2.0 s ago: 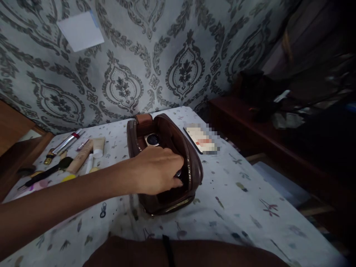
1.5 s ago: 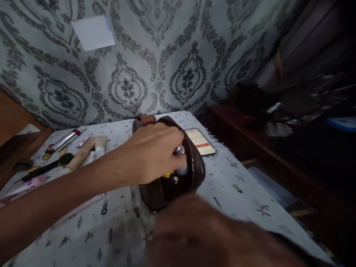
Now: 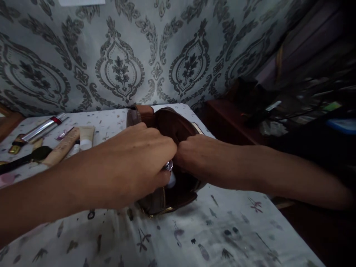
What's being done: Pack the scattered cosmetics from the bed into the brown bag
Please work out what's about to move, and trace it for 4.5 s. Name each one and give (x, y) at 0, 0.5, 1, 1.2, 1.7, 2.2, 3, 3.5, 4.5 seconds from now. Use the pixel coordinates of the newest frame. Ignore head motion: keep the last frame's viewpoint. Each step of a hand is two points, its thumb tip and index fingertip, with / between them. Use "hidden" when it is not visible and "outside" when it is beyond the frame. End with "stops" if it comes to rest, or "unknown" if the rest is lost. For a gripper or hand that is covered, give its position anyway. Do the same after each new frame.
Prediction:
small bottle with silver cap: (170, 174) (172, 180) (174, 179) (172, 177) (174, 176) (174, 179) (177, 180) (177, 179) hidden
left hand: (164, 167)/(160, 167) (167, 181)/(168, 162) (172, 184)/(176, 152) (169, 181)/(173, 151) (172, 178)/(168, 173) (168, 180)/(166, 176) (172, 193)/(168, 174) (177, 186)/(172, 170) (179, 190)/(174, 172)
right hand: (185, 164)/(185, 173) (185, 162)/(186, 171) (185, 164)/(190, 176) (183, 164)/(187, 175) (185, 168)/(194, 173) (192, 171)/(199, 182) (190, 173)/(196, 183) (193, 172)/(194, 183) (209, 158)/(202, 168)

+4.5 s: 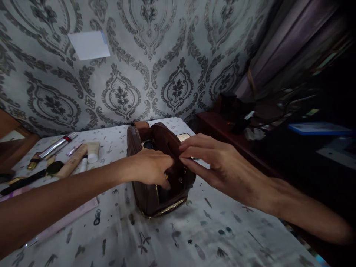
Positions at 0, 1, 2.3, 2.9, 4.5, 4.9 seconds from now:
small bottle with silver cap: hidden (181, 181) (163, 191) (164, 190) (157, 183) (157, 183)
left hand: (169, 188)/(166, 174) (179, 186)/(183, 181) (161, 179)/(164, 176) (165, 184)/(166, 176) (76, 214)/(86, 211) (49, 211)/(60, 206)
right hand: (183, 157)/(181, 166) (207, 176)/(204, 178) (200, 181)/(197, 183) (200, 181)/(197, 185) (98, 253)/outside (74, 199)/(90, 211)

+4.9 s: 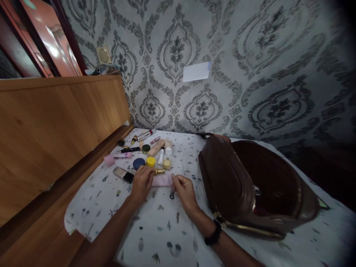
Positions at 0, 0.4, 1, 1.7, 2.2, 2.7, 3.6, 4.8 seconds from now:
slim white tube with dark cap: (161, 157) (161, 157) (161, 157) (161, 157) (164, 151) (164, 158) (165, 178) (172, 144)
left hand: (153, 172)/(157, 173) (154, 172)/(157, 172) (152, 173)/(156, 171) (158, 164)/(160, 165) (164, 154)/(163, 152) unknown
right hand: (172, 172)/(175, 187) (173, 175)/(174, 184) (171, 182)/(167, 181) (172, 182)/(168, 182) (173, 182)/(168, 182) (173, 180)/(170, 175) (173, 176)/(170, 178) (171, 181)/(168, 176)

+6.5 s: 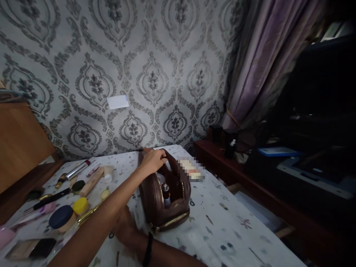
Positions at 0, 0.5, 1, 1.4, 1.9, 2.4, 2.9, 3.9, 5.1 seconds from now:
slim cream-yellow tube with silver cap: (73, 182) (73, 182) (73, 182) (73, 182) (73, 182) (73, 182) (73, 182) hidden (105, 194)
left hand: (165, 159)/(166, 158) (164, 162)/(166, 161) (153, 155)/(158, 155) (114, 181)/(118, 180) (97, 197)/(102, 196) (99, 201)/(103, 197) (98, 200)/(104, 196) (72, 189)/(74, 185) (85, 199)/(86, 200)

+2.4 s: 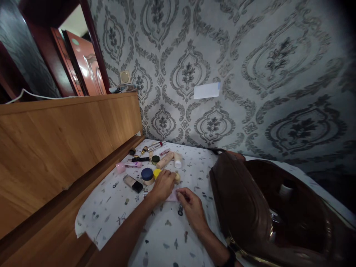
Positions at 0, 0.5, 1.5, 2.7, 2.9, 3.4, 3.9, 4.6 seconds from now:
slim cream-yellow tube with silver cap: (151, 155) (151, 155) hidden (174, 177) (171, 181) (171, 178) (174, 178) (175, 178)
left hand: (173, 181)/(176, 179) (172, 180)/(176, 179) (153, 160)/(154, 158) (170, 174)/(167, 175) (170, 174)/(167, 176) (170, 170)/(167, 168) (166, 167)/(165, 167) (165, 166)/(164, 170)
right hand: (178, 192)/(175, 194) (178, 192)/(175, 194) (180, 197)/(176, 195) (183, 191)/(187, 184) (185, 191)/(188, 182) (187, 189)/(188, 183) (186, 188)/(186, 182) (187, 185)/(185, 187)

